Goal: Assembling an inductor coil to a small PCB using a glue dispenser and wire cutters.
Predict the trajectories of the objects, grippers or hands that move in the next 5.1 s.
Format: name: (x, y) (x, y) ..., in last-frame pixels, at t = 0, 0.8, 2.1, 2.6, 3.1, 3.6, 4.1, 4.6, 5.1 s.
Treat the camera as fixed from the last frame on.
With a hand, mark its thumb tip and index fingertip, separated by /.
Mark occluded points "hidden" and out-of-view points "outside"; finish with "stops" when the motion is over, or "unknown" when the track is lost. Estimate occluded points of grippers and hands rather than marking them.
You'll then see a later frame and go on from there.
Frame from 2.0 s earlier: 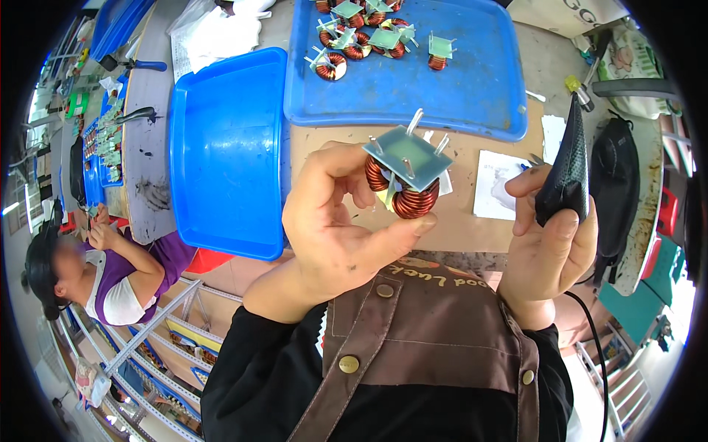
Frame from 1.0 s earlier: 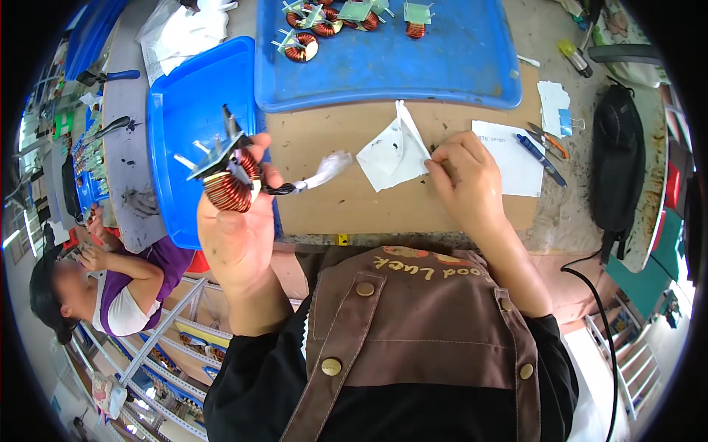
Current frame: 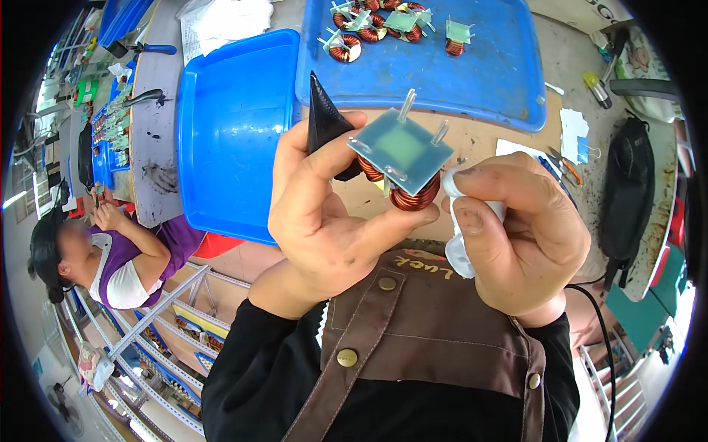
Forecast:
copper coil inductor with green board: (402, 164) (397, 155) (393, 143) (401, 153) (403, 151) (393, 150) (402, 151) (383, 140) (355, 152)
black cone-shaped glue bag: (325, 122) (329, 125) (325, 117) (335, 120) (334, 123) (334, 120) (337, 119) (328, 110) (387, 97)
white wiping tissue: (458, 221) (475, 205) (496, 187) (475, 197) (467, 207) (459, 212) (471, 201) (478, 211) (450, 174)
left hand: (427, 214)/(371, 132) (401, 185)/(366, 129) (415, 191)/(362, 129) (410, 197)/(366, 133) (394, 188)/(364, 132) (411, 182)/(366, 128) (406, 187)/(366, 132) (394, 177)/(361, 123) (280, 197)/(401, 138)
right hand: (466, 205)/(474, 178) (451, 190)/(456, 170) (504, 167)/(518, 151) (471, 186)/(477, 162) (461, 191)/(459, 167) (459, 204)/(447, 185) (461, 185)/(457, 165) (475, 195)/(469, 175) (446, 196)/(463, 174)

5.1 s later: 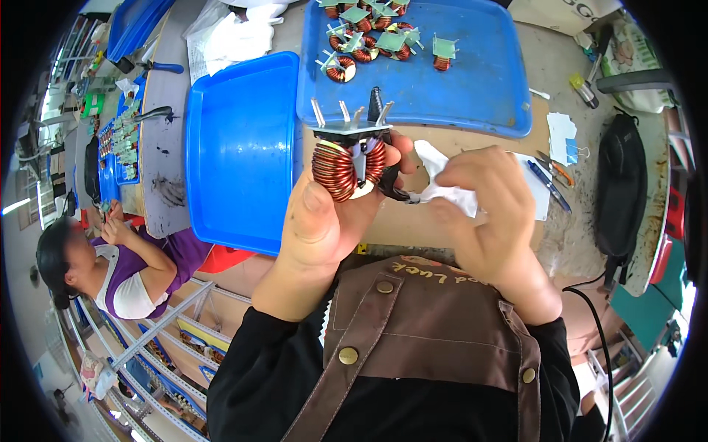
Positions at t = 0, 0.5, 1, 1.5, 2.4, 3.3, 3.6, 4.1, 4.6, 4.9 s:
copper coil inductor with green board: (348, 158) (392, 177) (213, 105) (210, 97) (205, 99) stops
copper coil inductor with green board: (338, 69) (338, 69) (338, 69) (338, 69) (338, 69) (338, 69) (347, 61) (394, 126) (435, 190) (444, 204)
black cone-shaped glue bag: (377, 113) (444, 128) (561, 129) (556, 138) (482, 123) (561, 127) (587, 156) (618, 163) (614, 242) (541, 286)
left hand: (288, 199)/(392, 148) (388, 226)/(402, 142) (222, 110)/(205, 113) (219, 101)/(198, 105) (441, 183)/(441, 181) (416, 157)/(394, 145) (362, 71)/(324, 68) (414, 162)/(379, 100) (461, 233)/(412, 162) (461, 248)/(414, 176)
right hand: (437, 200)/(451, 178) (429, 157)/(429, 143) (546, 145)/(520, 155) (544, 154)/(517, 164) (467, 149)/(446, 150) (558, 156)/(533, 169) (600, 184)/(567, 187) (626, 200)/(594, 158) (633, 294)/(596, 236) (525, 366)/(548, 291)

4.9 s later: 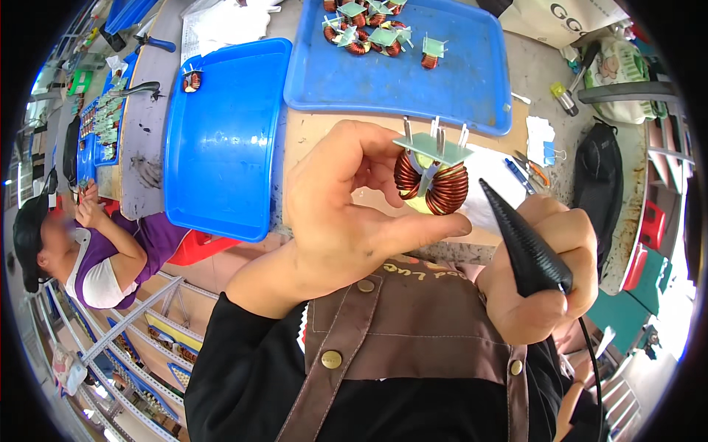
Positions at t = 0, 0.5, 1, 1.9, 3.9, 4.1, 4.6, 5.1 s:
black cone-shaped glue bag: (530, 252) (501, 242) (490, 242) (488, 247) (493, 243) (492, 243) (497, 238) (504, 233)
left hand: (445, 225)/(401, 149) (441, 241)/(403, 150) (439, 242)/(398, 155) (439, 240)/(397, 150) (442, 233)/(400, 138) (439, 237)/(400, 139) (456, 243)/(392, 123) (463, 230)/(386, 116)
right hand: (523, 330)/(535, 262) (525, 284)/(517, 263) (508, 276)/(513, 268) (507, 293)/(513, 272) (531, 271)/(521, 268) (529, 272)/(522, 267) (535, 259)/(525, 266) (546, 255)/(530, 264)

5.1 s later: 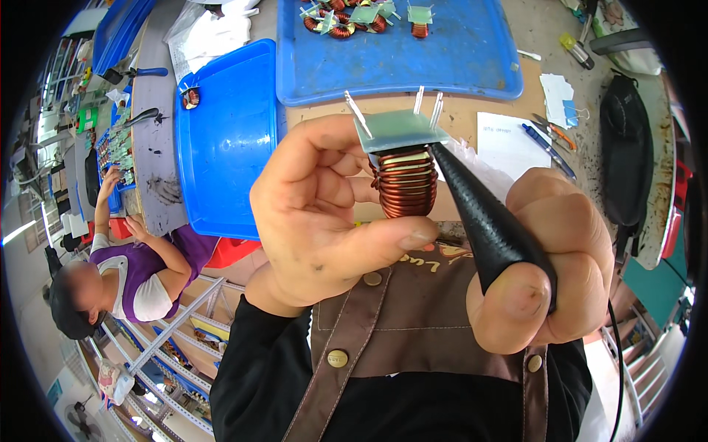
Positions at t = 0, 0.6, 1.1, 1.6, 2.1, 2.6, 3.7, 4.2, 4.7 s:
left hand: (433, 234)/(355, 104) (431, 243)/(362, 108) (424, 243)/(366, 115) (419, 246)/(379, 126) (403, 231)/(385, 121) (387, 218)/(403, 130) (380, 201)/(410, 126) (384, 203)/(416, 122) (375, 206)/(416, 121)
right hand: (541, 265)/(536, 262) (535, 292)/(533, 268) (531, 287)/(533, 266) (522, 282)/(529, 261) (527, 267)/(530, 255) (530, 275)/(531, 257) (519, 266)/(527, 255) (518, 270)/(527, 257) (514, 256)/(529, 258)

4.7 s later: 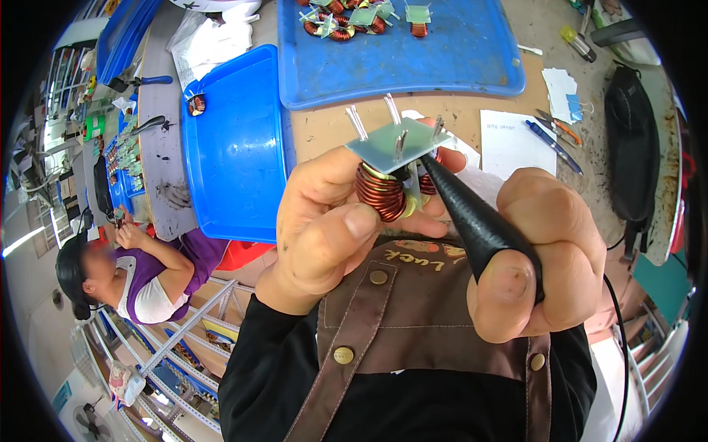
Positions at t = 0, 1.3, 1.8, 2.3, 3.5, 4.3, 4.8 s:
copper coil inductor with green board: (395, 170) (399, 173) (401, 175) hidden (410, 174) stops
black cone-shaped glue bag: (485, 228) (497, 230) (501, 229) (497, 226) (493, 236) (482, 244) (488, 233)
left hand: (372, 208)/(418, 121) (353, 209)/(418, 127) (346, 196)/(425, 134) unknown
right hand: (513, 256)/(530, 258) (524, 261)/(536, 260) (526, 258)/(536, 257) (527, 254)/(534, 256) (516, 278)/(530, 250) (509, 279)/(524, 254) (506, 270)/(523, 248)

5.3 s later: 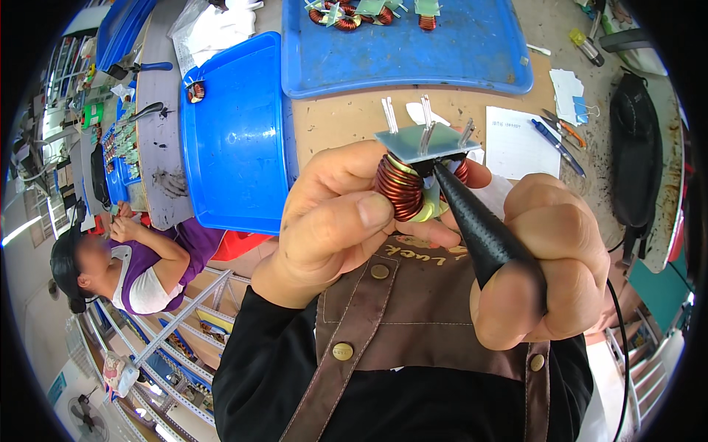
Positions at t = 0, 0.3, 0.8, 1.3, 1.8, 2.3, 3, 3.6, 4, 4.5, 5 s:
copper coil inductor with green board: (420, 171) (422, 170) (427, 158) (431, 158) (447, 129) (449, 124) (441, 131) (435, 135) (434, 132) (431, 134) (429, 136)
black cone-shaped glue bag: (490, 240) (489, 247) (599, 117) (550, 89) (560, 93) (666, 137) (516, 200) (506, 197) stops
left hand: (378, 193)/(441, 135) (379, 189)/(440, 135) (364, 151)/(441, 137) (357, 129)/(457, 158) (458, 172)/(413, 87) (448, 179)/(428, 125) (455, 183)/(414, 116) (452, 192)/(405, 117) (449, 189)/(400, 117) (443, 191)/(401, 119) (440, 190)/(399, 121)
right hand: (512, 278)/(527, 254) (515, 280)/(530, 250) (642, 188)/(568, 134) (506, 149)/(540, 143) (490, 126)/(539, 129) (676, 187)/(632, 129) (531, 236)/(541, 226) (529, 220)/(532, 223) (544, 212)/(538, 219) (540, 213)/(543, 221) (537, 217)/(538, 222)

